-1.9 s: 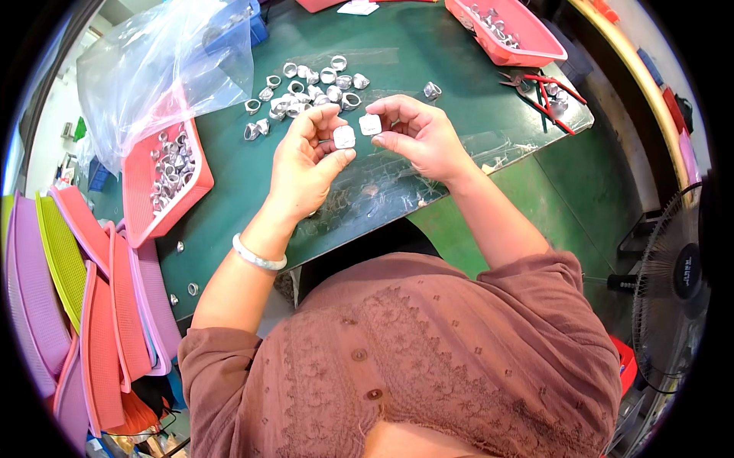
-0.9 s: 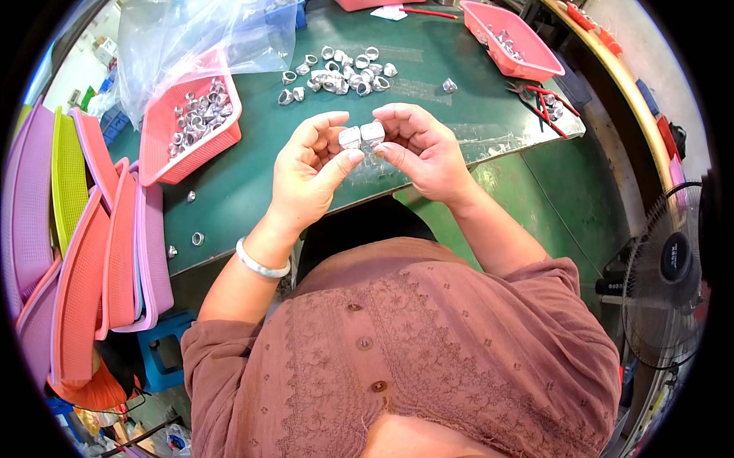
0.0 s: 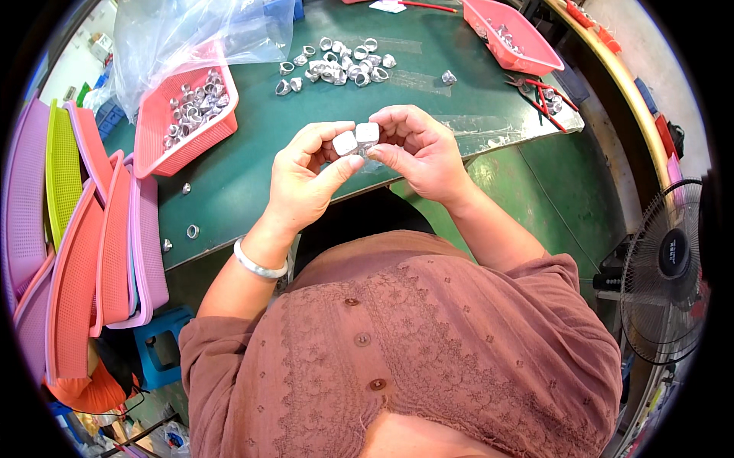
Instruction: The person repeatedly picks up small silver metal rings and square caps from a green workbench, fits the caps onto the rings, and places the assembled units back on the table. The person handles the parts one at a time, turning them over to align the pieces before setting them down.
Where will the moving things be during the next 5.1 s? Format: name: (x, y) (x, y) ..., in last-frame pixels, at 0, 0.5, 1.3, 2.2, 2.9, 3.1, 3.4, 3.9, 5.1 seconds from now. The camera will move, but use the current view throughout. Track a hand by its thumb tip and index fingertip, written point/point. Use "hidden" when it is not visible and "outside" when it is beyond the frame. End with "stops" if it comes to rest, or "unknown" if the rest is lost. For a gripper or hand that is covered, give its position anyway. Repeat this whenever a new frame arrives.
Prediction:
silver square-faced ring: (345, 143) (345, 143) (335, 149) (321, 150) (316, 158) (315, 160) (310, 160) (274, 156) (263, 161)
silver square-faced ring: (367, 134) (367, 134) (363, 137) (362, 144) (356, 151) (355, 151) (349, 155) (392, 111) (343, 113)
left hand: (357, 161)/(352, 128) (357, 158)/(356, 125) (353, 163)/(342, 133) (298, 140)/(336, 143) (309, 164)/(323, 146) (311, 168)/(321, 147) (310, 172)/(314, 148) (274, 156)/(283, 146) (267, 166)/(258, 149)
right hand: (374, 153)/(371, 120) (377, 153)/(373, 120) (373, 147)/(363, 123) (380, 141)/(356, 129) (375, 145)/(350, 136) (371, 147)/(346, 136) (366, 148)/(342, 141) (387, 98)/(373, 90) (342, 113)/(332, 90)

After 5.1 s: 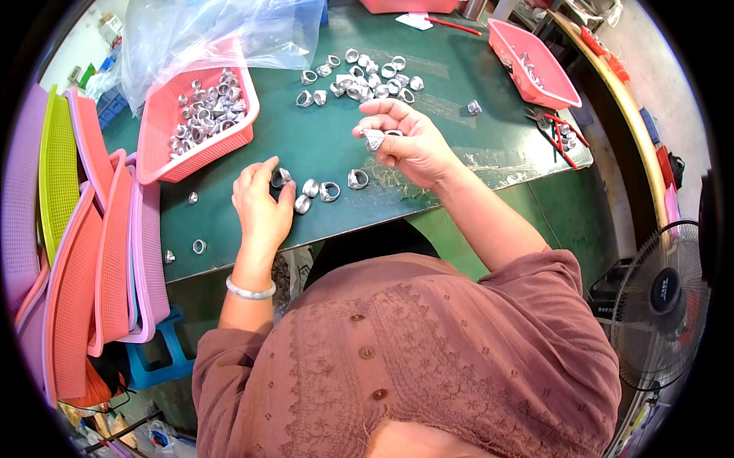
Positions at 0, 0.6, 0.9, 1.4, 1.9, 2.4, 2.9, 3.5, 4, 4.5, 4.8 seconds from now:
silver square-faced ring: (280, 177) (339, 173) (329, 175) hidden hidden hidden hidden hidden hidden hidden hidden
silver square-faced ring: (374, 139) (381, 165) (372, 156) hidden hidden hidden hidden hidden hidden hidden hidden
silver signet ring: (474, 108) (474, 108) (474, 108) (470, 109) (466, 110) (464, 121) (451, 122) (433, 124) (417, 136) (378, 127) (379, 129)
silver signet ring: (406, 95) (406, 95) (406, 95) (406, 95) (407, 96) (415, 106) (426, 119) (403, 143) (392, 155) hidden hidden
left hand: (284, 183)/(275, 164) (350, 186)/(339, 155) (333, 174)/(340, 155) (209, 96)/(217, 89) (403, 106)/(397, 91) (398, 118)/(382, 114) (423, 133)/(419, 102) (406, 131)/(417, 121) (400, 131)/(411, 128) (380, 132)/(375, 125) (375, 125)/(369, 110)
right hand: (374, 139)/(364, 112) (364, 174)/(356, 124) (364, 167)/(347, 125) (438, 108)/(439, 82) (464, 116)/(461, 94) (475, 124)/(461, 96) (460, 129)/(449, 94) (435, 135)/(430, 96) (422, 144)/(408, 103) (422, 89)/(423, 75) (417, 84)/(416, 86)

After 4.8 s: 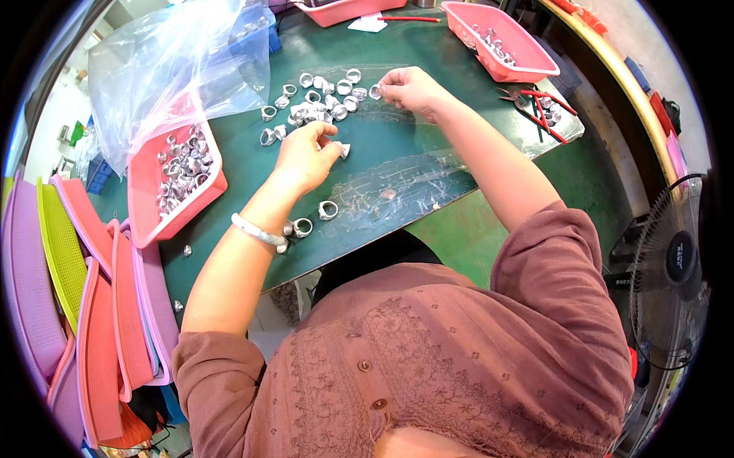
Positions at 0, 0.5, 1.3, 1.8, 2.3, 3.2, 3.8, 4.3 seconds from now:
silver signet ring: (375, 92) (355, 118) hidden hidden hidden hidden hidden hidden
silver signet ring: hidden hidden hidden (334, 104) (322, 117) (245, 142) hidden hidden
silver signet ring: hidden hidden hidden (368, 103) (352, 112) hidden hidden hidden
silver signet ring: hidden hidden hidden hidden hidden hidden (331, 118) (349, 113)
left hand: (339, 147)/(333, 132) (370, 133)/(360, 106) (301, 116)/(296, 99) (329, 102)/(325, 104) (316, 115)/(327, 111) (242, 119)/(253, 113) (310, 127)/(313, 120) (306, 119)/(312, 110)
right hand: (377, 93)/(378, 94) (369, 112)/(360, 116) (348, 103)/(351, 97) (373, 98)/(372, 104) (362, 103)/(360, 109) (310, 91)/(299, 88) (334, 127)/(331, 108) (352, 122)/(346, 102)

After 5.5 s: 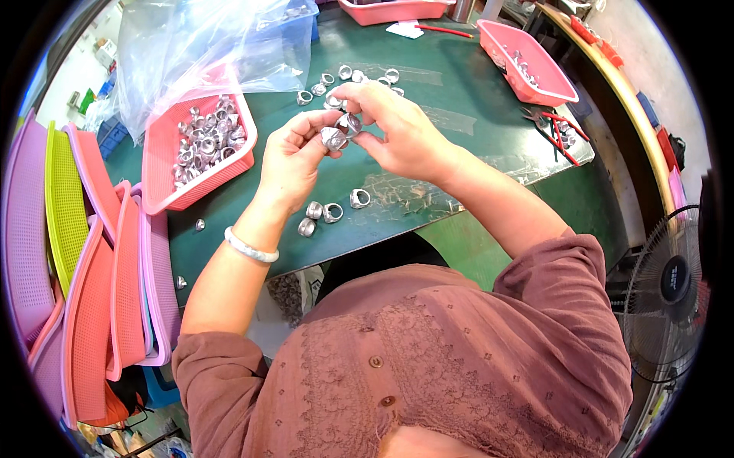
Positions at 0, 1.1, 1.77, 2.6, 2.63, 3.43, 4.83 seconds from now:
silver signet ring: hidden hidden (331, 122) (312, 161) (312, 162) (194, 121) hidden
silver signet ring: hidden (350, 91) (365, 106) (348, 136) (347, 136) hidden hidden
silver signet ring: hidden hidden hidden (300, 122) (300, 122) (300, 122) (337, 141)
silver signet ring: (316, 118) (316, 118) (316, 118) (316, 118) (316, 118) (316, 118) (352, 126)
left hand: (334, 134)/(340, 116) (335, 116)/(321, 108) (331, 124)/(339, 109) (312, 150)/(348, 126) (312, 150)/(347, 126) (195, 127)/(195, 105) (342, 160)/(332, 120)
right hand: (361, 135)/(340, 96) (352, 86)/(343, 79) (378, 105)/(365, 96) (359, 132)/(346, 125) (358, 133)/(346, 125) (329, 118)/(329, 103) (367, 139)/(358, 102)

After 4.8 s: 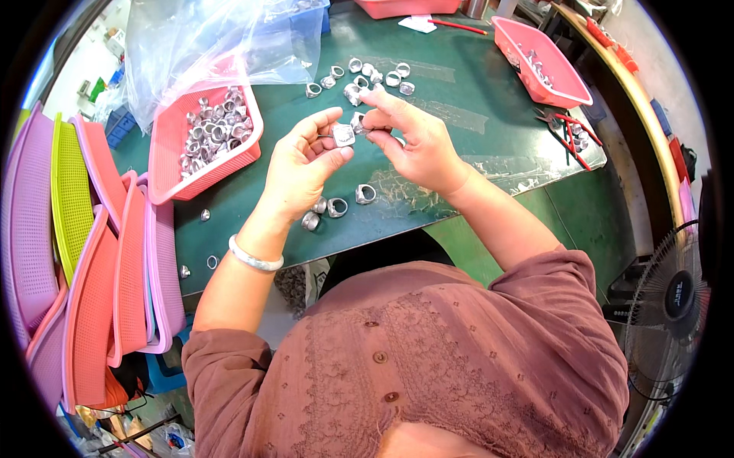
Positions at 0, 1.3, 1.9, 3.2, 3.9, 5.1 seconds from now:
silver signet ring: (343, 135) (322, 145) hidden hidden hidden hidden
silver signet ring: (358, 121) (340, 139) hidden hidden hidden hidden
silver signet ring: hidden hidden hidden hidden (378, 95) (362, 92)
left hand: (349, 154)/(340, 114) (343, 149)/(340, 135) (318, 110)/(322, 92) (330, 91)/(340, 95) (224, 92)/(206, 79) (333, 102)/(346, 101)
right hand: (374, 134)/(365, 97) (367, 153)/(357, 109) (371, 103)/(352, 86) (358, 99)/(350, 86) (376, 86)/(376, 79) (365, 84)/(356, 86)

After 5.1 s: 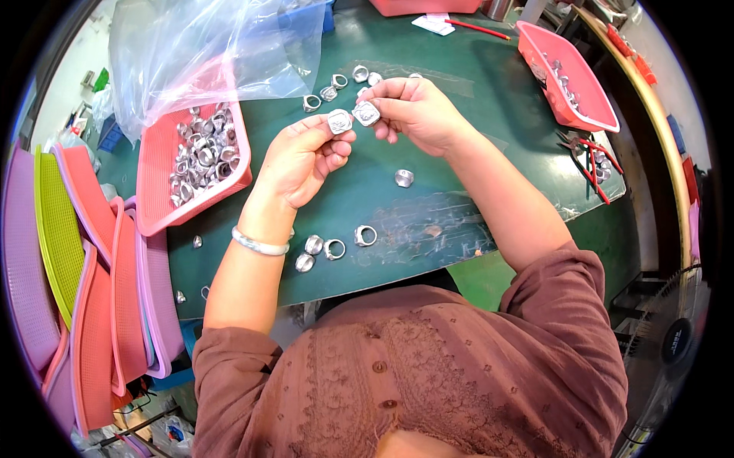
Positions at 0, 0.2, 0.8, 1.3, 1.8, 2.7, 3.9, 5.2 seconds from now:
silver signet ring: (339, 121) (339, 127) (333, 135) (331, 133) (340, 161) hidden hidden hidden
silver signet ring: (366, 112) (365, 114) (367, 121) (373, 122) (351, 137) hidden hidden hidden
silver signet ring: hidden hidden hidden hidden hidden (365, 96) (334, 131) (337, 137)
silver signet ring: hidden hidden hidden hidden hidden (391, 81) (355, 130) (355, 129)
left hand: (332, 123)/(347, 121) (333, 128)/(349, 126) (334, 135)/(353, 128) (331, 137)/(354, 130) (340, 137)/(358, 133) (331, 139)/(330, 111) (344, 141)/(338, 117) (353, 148)/(344, 120)
right hand: (370, 103)/(360, 104) (370, 104)/(360, 106) (365, 114)/(356, 117) (366, 118)/(355, 119) (358, 123)/(351, 127) (393, 77)/(391, 77) (359, 119)/(349, 117) (361, 122)/(349, 119)

